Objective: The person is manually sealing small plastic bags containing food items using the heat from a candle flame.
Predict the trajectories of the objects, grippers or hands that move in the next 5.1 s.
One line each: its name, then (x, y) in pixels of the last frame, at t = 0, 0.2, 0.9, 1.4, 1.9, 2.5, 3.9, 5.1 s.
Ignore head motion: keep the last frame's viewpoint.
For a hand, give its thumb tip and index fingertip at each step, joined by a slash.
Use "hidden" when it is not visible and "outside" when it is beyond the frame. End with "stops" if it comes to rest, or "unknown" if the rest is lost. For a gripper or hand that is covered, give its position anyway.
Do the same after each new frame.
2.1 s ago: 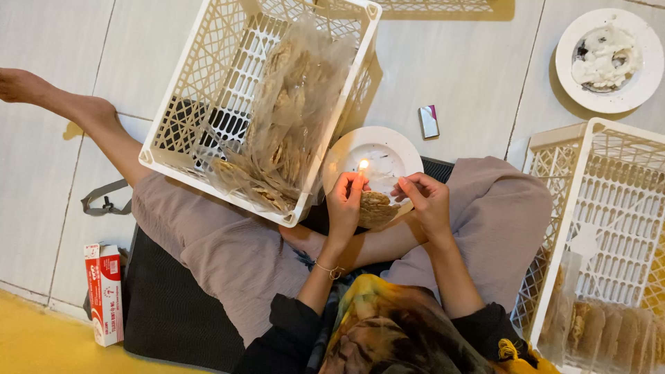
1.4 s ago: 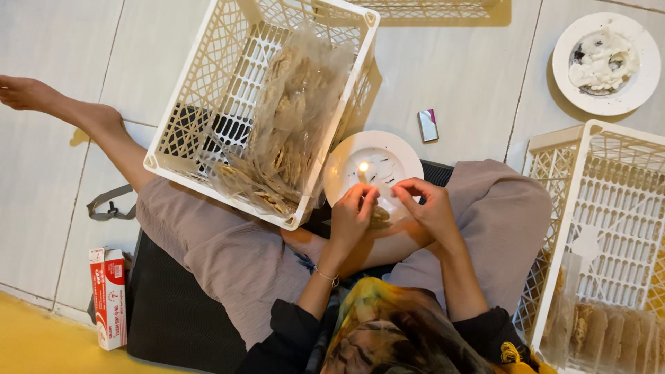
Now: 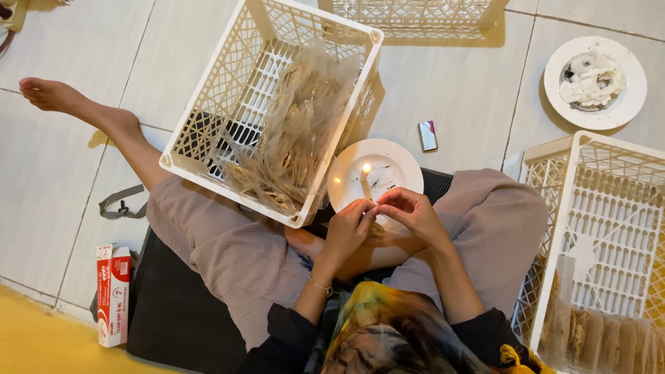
small clear plastic bag of round brown crackers: (376, 225) (376, 226) (401, 224) (643, 266) (649, 284) (564, 268) (595, 285) hidden
left hand: (376, 210)/(374, 208) (377, 211)/(375, 210) (356, 222)/(352, 217) (314, 227)/(303, 221) (314, 225)/(307, 221) (306, 225)/(294, 218) (294, 228)/(292, 222) (260, 227)/(262, 219)
right hand: (382, 208)/(380, 204) (383, 207)/(381, 204) (428, 230)/(417, 219) outside (664, 287)/(656, 287) (568, 283)/(570, 272) (537, 234)/(564, 216) (344, 222)/(336, 211)

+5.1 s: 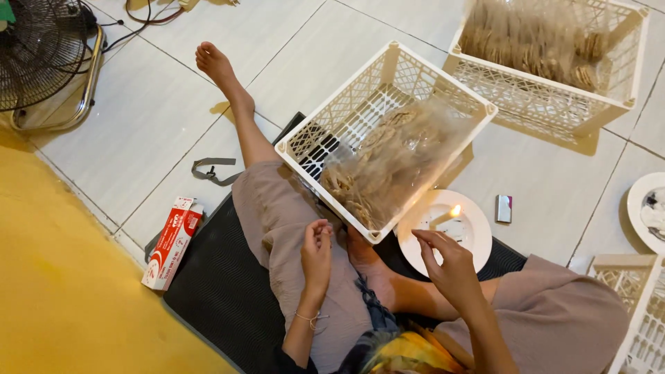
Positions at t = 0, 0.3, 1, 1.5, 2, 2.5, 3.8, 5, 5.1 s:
small clear plastic bag of round brown crackers: hidden hidden (344, 182) (340, 183) (342, 184) (340, 184) (362, 290) (360, 300) (367, 302)
left hand: (327, 228)/(328, 223) (325, 210)/(322, 203) (336, 198)/(325, 185) (336, 200)/(322, 184) (334, 184)/(328, 176) (319, 173)/(321, 165) (354, 289)/(357, 274) (351, 305)/(357, 287) (357, 308)/(360, 288)
right hand: (421, 244)/(417, 232) (407, 205)/(405, 190) (354, 174)/(362, 167) (352, 164)/(352, 165) (352, 178)/(354, 178) (355, 180)/(359, 166) (398, 257)/(392, 239) (399, 275)/(392, 259) (406, 272)/(401, 265)

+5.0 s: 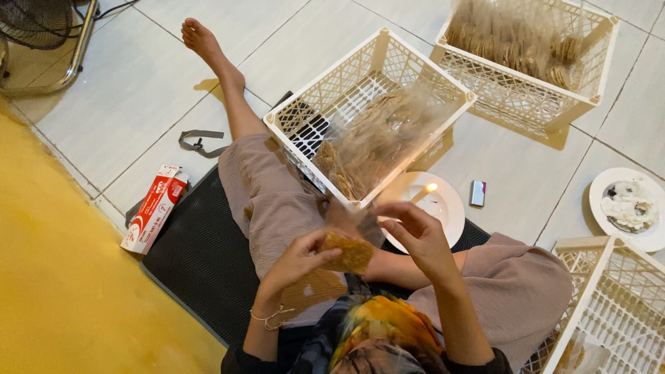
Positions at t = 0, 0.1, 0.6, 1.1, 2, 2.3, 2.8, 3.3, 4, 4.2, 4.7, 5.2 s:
small clear plastic bag of round brown crackers: (347, 251) (354, 253) (373, 224) (380, 229) (389, 225) (392, 228) (403, 234) (395, 231) (401, 232) (403, 229) (401, 226) (408, 234)
left hand: (339, 254)/(345, 240) (344, 260)/(348, 245) (346, 214)/(350, 210) (350, 207)/(346, 195) (376, 222)/(373, 208) (373, 218)/(372, 215) (397, 216)/(398, 204) (394, 213)/(391, 212) (402, 220)/(397, 215) (404, 219)/(398, 216) (395, 214)/(396, 211) (409, 224)/(404, 221)
right hand: (386, 223)/(380, 210) (392, 222)/(387, 217) (394, 215)/(391, 209) (415, 216)/(408, 202) (407, 223)/(409, 218) (418, 220)/(416, 215) (413, 218)/(410, 217) (423, 212)/(409, 204) (410, 223)/(408, 217) (412, 221)/(412, 214) (419, 215)/(409, 204) (415, 225)/(412, 224)

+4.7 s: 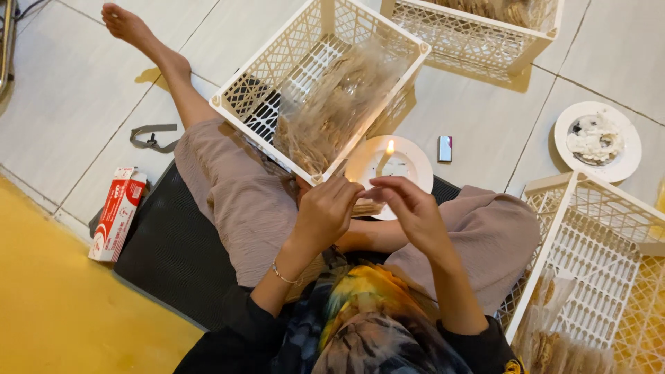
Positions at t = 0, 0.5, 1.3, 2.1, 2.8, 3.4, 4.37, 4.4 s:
small clear plastic bag of round brown crackers: (367, 206) (375, 213) (388, 218) (385, 227) (387, 224) (400, 211) (419, 224) (419, 224)
left hand: (358, 194)/(358, 191) (373, 203)/(367, 201) (386, 211)/(384, 207) (377, 218)/(368, 216) (370, 211)/(360, 211) (376, 183)/(363, 189) (415, 205)/(413, 209) (416, 206)/(413, 209)
right hand: (384, 192)/(373, 182) (382, 202)/(379, 201) (395, 214)/(394, 209) (402, 214)/(399, 211) (414, 210)/(411, 207) (429, 197)/(424, 195) (425, 205)/(423, 201) (425, 205)/(423, 201)

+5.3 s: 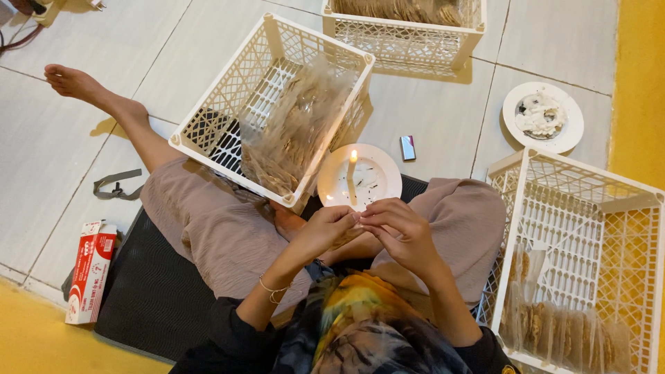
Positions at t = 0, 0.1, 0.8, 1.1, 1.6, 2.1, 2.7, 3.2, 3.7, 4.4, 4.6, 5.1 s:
small clear plastic bag of round brown crackers: (353, 233) (352, 234) (357, 229) (355, 216) (359, 220) (364, 220) (357, 231) (359, 230) (360, 231) (364, 233) (353, 225) (351, 227)
left hand: (357, 214)/(363, 224) (356, 217)/(355, 228) (349, 220)/(351, 215) (343, 210)/(344, 210) (350, 212)/(352, 208) (353, 213)/(351, 207) (352, 222)/(353, 217) (343, 221)/(343, 216) (338, 227)/(340, 219) (333, 231)/(327, 230) (318, 212)/(316, 206) (344, 219)/(340, 217)
right hand: (365, 228)/(363, 218) (364, 229)/(363, 221) (365, 215)/(363, 210) (384, 194)/(368, 189) (368, 208)/(364, 204) (377, 201)/(372, 199) (373, 212)/(371, 209) (379, 210)/(375, 206) (384, 210)/(379, 207) (388, 212)/(381, 210) (373, 215)/(366, 212) (357, 214)/(352, 209)

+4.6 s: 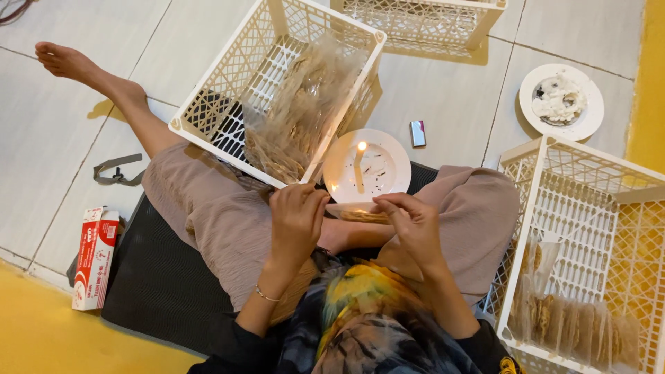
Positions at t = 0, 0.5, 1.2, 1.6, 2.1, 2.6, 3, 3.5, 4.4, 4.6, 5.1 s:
small clear plastic bag of round brown crackers: (363, 214) (361, 216) (367, 218) (367, 223) (377, 222) (395, 212) (393, 217) (379, 217) (373, 210) (372, 208) (369, 204)
left hand: (326, 200)/(324, 194) (352, 207)/(348, 205) (350, 218)/(349, 217) (342, 220)/(340, 218) (325, 219)/(326, 215) (385, 209)/(388, 190) (386, 214)/(381, 210) (375, 211)/(372, 210) (348, 192)/(353, 192) (340, 191)/(350, 194) (334, 194)/(344, 197)
right hand: (383, 203)/(376, 200) (367, 202)/(362, 197) (382, 200)/(379, 197) (389, 200)/(385, 196) (405, 197)/(399, 194) (406, 196)/(404, 193) (402, 200)/(402, 196) (394, 210)/(385, 205) (392, 183)/(387, 189) (387, 180)/(382, 187) (378, 175)/(374, 181)

